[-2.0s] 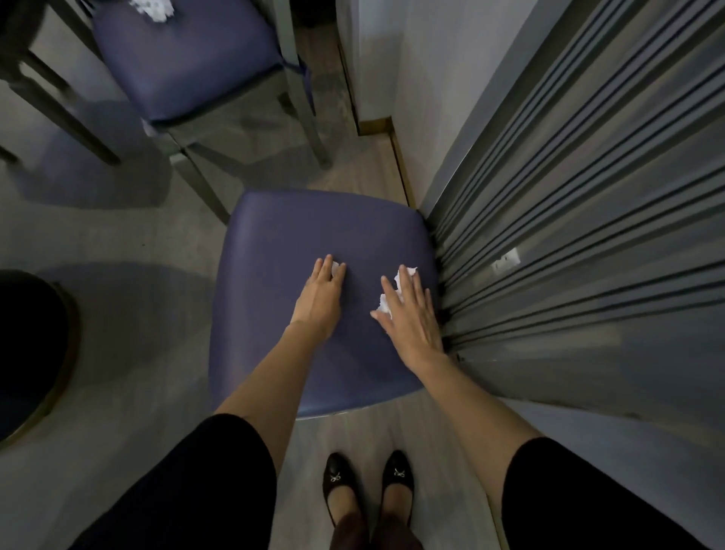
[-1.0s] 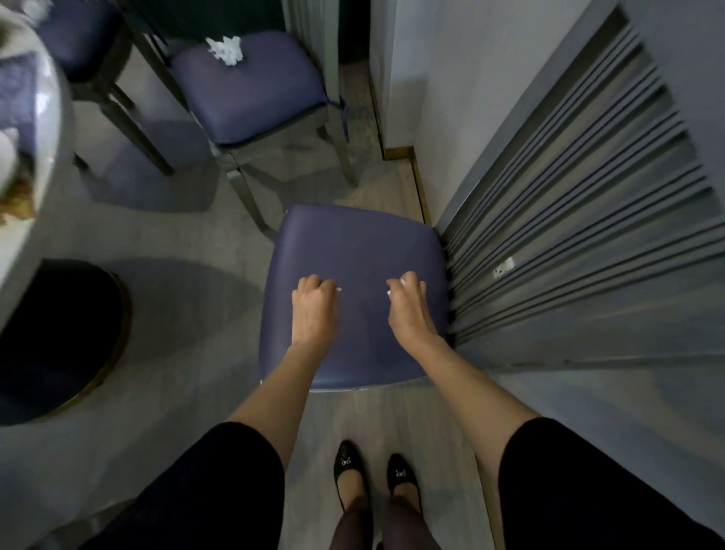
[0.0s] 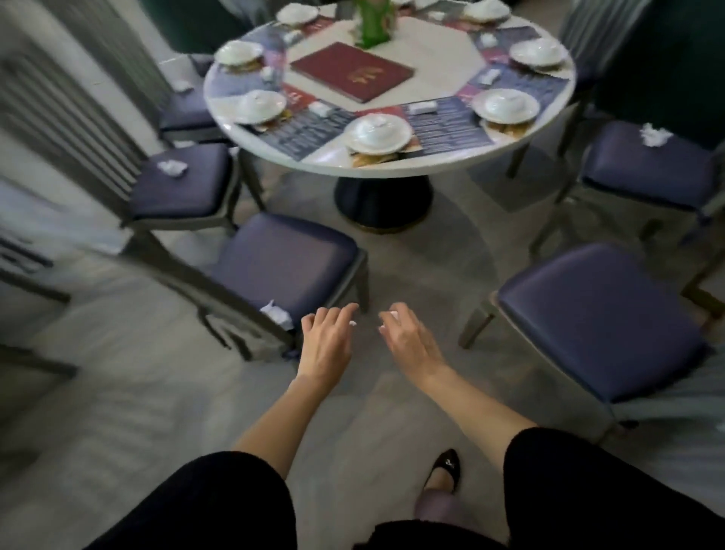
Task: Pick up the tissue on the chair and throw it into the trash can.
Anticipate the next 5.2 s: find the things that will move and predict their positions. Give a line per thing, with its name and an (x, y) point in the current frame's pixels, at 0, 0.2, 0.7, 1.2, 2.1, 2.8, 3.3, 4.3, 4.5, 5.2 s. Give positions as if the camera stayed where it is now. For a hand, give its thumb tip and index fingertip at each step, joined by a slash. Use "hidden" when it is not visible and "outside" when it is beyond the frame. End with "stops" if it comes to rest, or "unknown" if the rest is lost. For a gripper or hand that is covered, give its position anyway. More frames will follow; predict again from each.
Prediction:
small white tissue scrap: (352, 323) (236, 384) outside outside outside outside (17, 33) (114, 6) (132, 10) (182, 72)
crumpled white tissue: (393, 314) (284, 366) (70, 390) outside outside outside (35, 38) (122, 15) (139, 23) (178, 80)
left hand: (346, 325)/(351, 309) (226, 390)/(234, 373) outside outside outside outside (13, 32)/(17, 26) (113, 4)/(119, 1) (132, 8)/(138, 5) (182, 72)/(183, 71)
right hand: (385, 329)/(387, 327) (287, 379)/(283, 380) (77, 402)/(79, 398) outside outside outside (34, 38)/(39, 40) (120, 17)/(124, 16) (138, 25)/(141, 24) (179, 77)/(180, 82)

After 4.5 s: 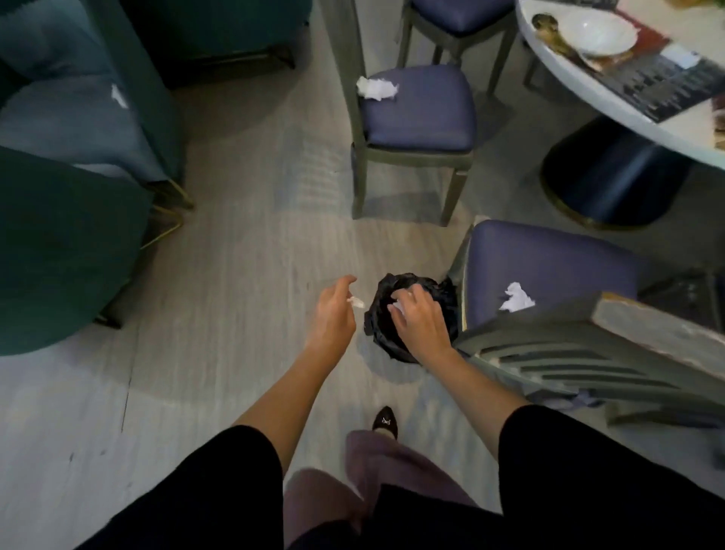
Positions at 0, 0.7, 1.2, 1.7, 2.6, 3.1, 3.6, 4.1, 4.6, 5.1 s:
small white tissue scrap: (356, 302) (392, 306) (391, 328) hidden hidden hidden hidden hidden hidden hidden
crumpled white tissue: (397, 306) (412, 321) (407, 334) (399, 320) hidden hidden hidden hidden hidden hidden
left hand: (345, 301)/(353, 278) (383, 308)/(391, 302) (388, 324)/(390, 321) (383, 312)/(384, 300) (418, 373)/(438, 344) outside/(654, 520) outside outside outside outside
right hand: (395, 312)/(400, 303) (407, 317)/(418, 319) (404, 328)/(416, 331) (386, 317)/(411, 315) (422, 378)/(472, 382) outside outside outside outside outside

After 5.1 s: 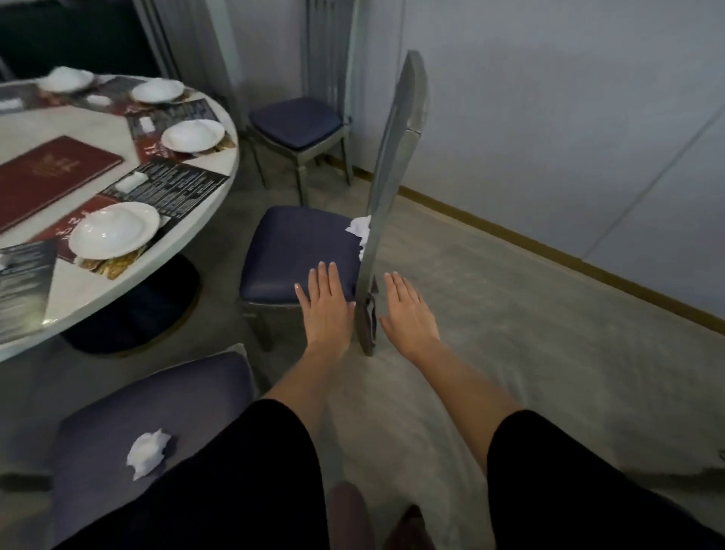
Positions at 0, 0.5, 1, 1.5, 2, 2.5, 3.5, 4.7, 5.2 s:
bunch of crumpled white tissues: (360, 232) (360, 232) (360, 232) (363, 233) (352, 227) (364, 246) (309, 229) (283, 516) outside
left hand: (350, 299)/(327, 261) (303, 241)/(289, 210) (337, 231)/(338, 213) (366, 246)/(367, 234) (344, 222)/(346, 219) (364, 258)/(365, 252) (304, 230)/(304, 222) (282, 527)/(283, 520) outside
right hand: (381, 312)/(390, 270) (332, 251)/(330, 220) (323, 265)/(335, 251) (325, 269)/(338, 264) (323, 271)/(340, 263) (324, 271)/(338, 268) (325, 263)/(337, 242) (306, 460)/(249, 450) outside

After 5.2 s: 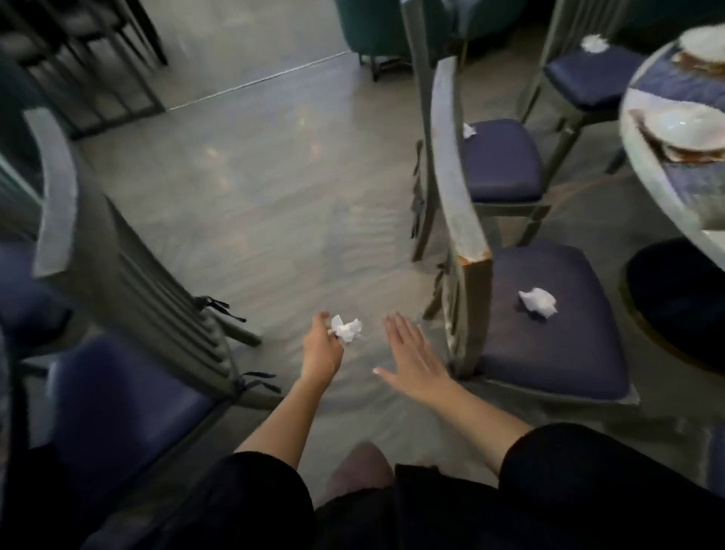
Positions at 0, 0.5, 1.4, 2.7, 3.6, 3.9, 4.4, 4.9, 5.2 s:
bunch of crumpled white tissues: (346, 329) (300, 213) (321, 46) (458, 42) (443, 147) (440, 143) hidden hidden hidden
left hand: (336, 337)/(330, 318) (284, 220)/(290, 211) (310, 49)/(317, 42) (457, 36)/(462, 43) (444, 141)/(448, 146) (440, 138)/(448, 142) (453, 90)/(460, 94) (467, 120)/(485, 120) (465, 131)/(485, 136)
right hand: (373, 364)/(388, 310) (331, 235)/(351, 218) (340, 46)/(360, 24) (451, 42)/(463, 47) (430, 140)/(434, 152) (429, 141)/(435, 151) (444, 99)/(452, 104) (461, 119)/(469, 121) (462, 140)/(474, 143)

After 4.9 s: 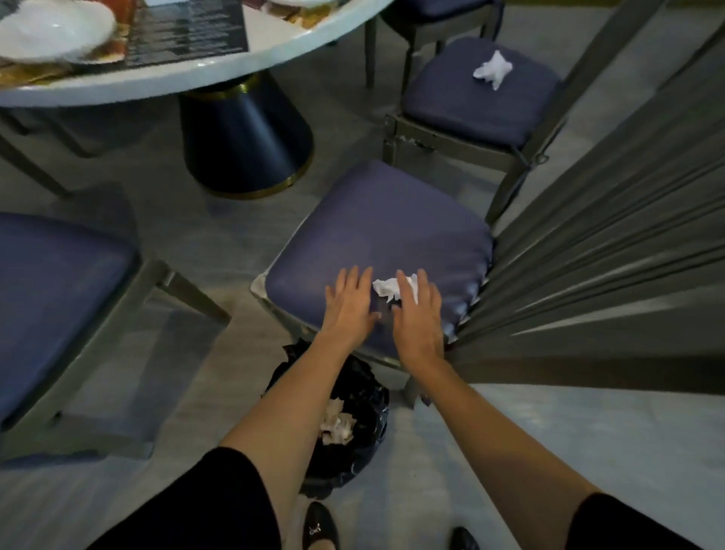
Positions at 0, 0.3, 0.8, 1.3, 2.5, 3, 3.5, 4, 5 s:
twisted white tissue: (394, 288) (387, 289) (389, 288) (331, 415) hidden hidden hidden hidden hidden
left hand: (376, 311)/(365, 265) (376, 315)/(367, 265) (377, 314)/(366, 268) (315, 419)/(304, 377) outside/(512, 472) outside outside (711, 86)/(682, 54) outside
right hand: (398, 303)/(404, 270) (392, 306)/(384, 279) (391, 312)/(391, 287) (347, 437)/(341, 411) (542, 547)/(616, 491) outside outside outside outside

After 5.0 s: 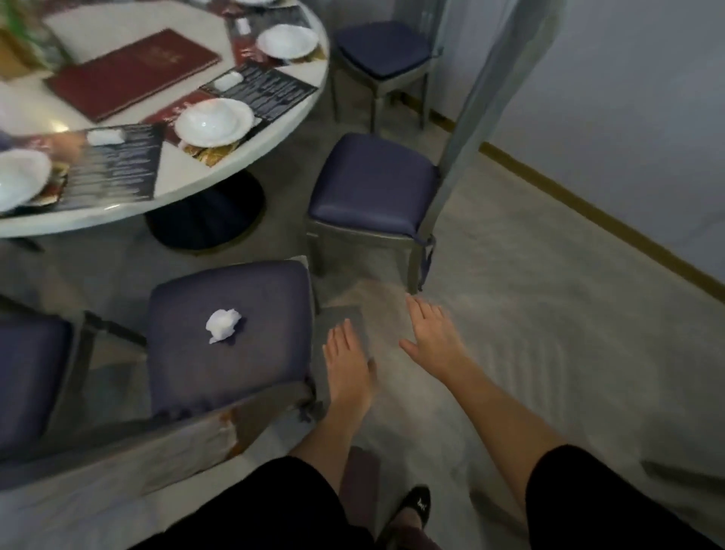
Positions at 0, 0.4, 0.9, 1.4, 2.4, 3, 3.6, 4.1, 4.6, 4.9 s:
white tissue wad: (222, 324) (222, 324) (222, 324) (237, 323) (353, 450) outside outside outside outside outside
left hand: (369, 355)/(342, 320) (305, 318)/(267, 312) (240, 313)/(212, 307) (239, 327)/(247, 328) (366, 464)/(346, 455) outside outside outside outside outside
right hand: (397, 340)/(411, 291) (340, 319)/(326, 277) (277, 312)/(257, 288) (275, 325)/(258, 299) (355, 424)/(320, 412) outside outside outside outside outside

